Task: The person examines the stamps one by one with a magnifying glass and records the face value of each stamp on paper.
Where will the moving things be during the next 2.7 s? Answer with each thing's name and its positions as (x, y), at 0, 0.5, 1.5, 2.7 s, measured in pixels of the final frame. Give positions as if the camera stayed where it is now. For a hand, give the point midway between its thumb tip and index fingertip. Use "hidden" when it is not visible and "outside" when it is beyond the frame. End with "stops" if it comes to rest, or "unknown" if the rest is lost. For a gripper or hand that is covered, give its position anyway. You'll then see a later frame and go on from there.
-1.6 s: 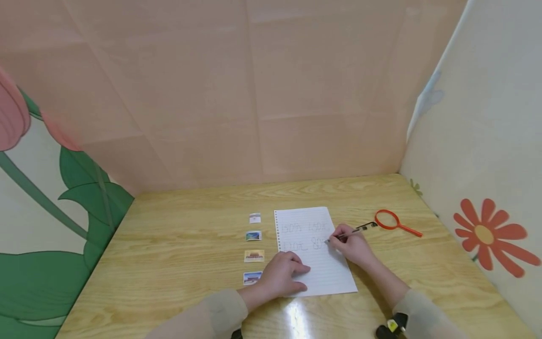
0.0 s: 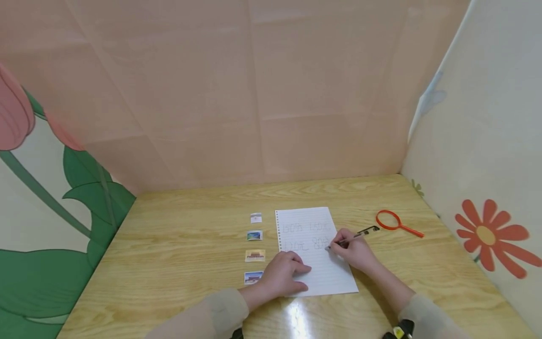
black and clear pen: (353, 237) (358, 233) (354, 250) hidden
right hand: (343, 245) (344, 239) (349, 229) unknown

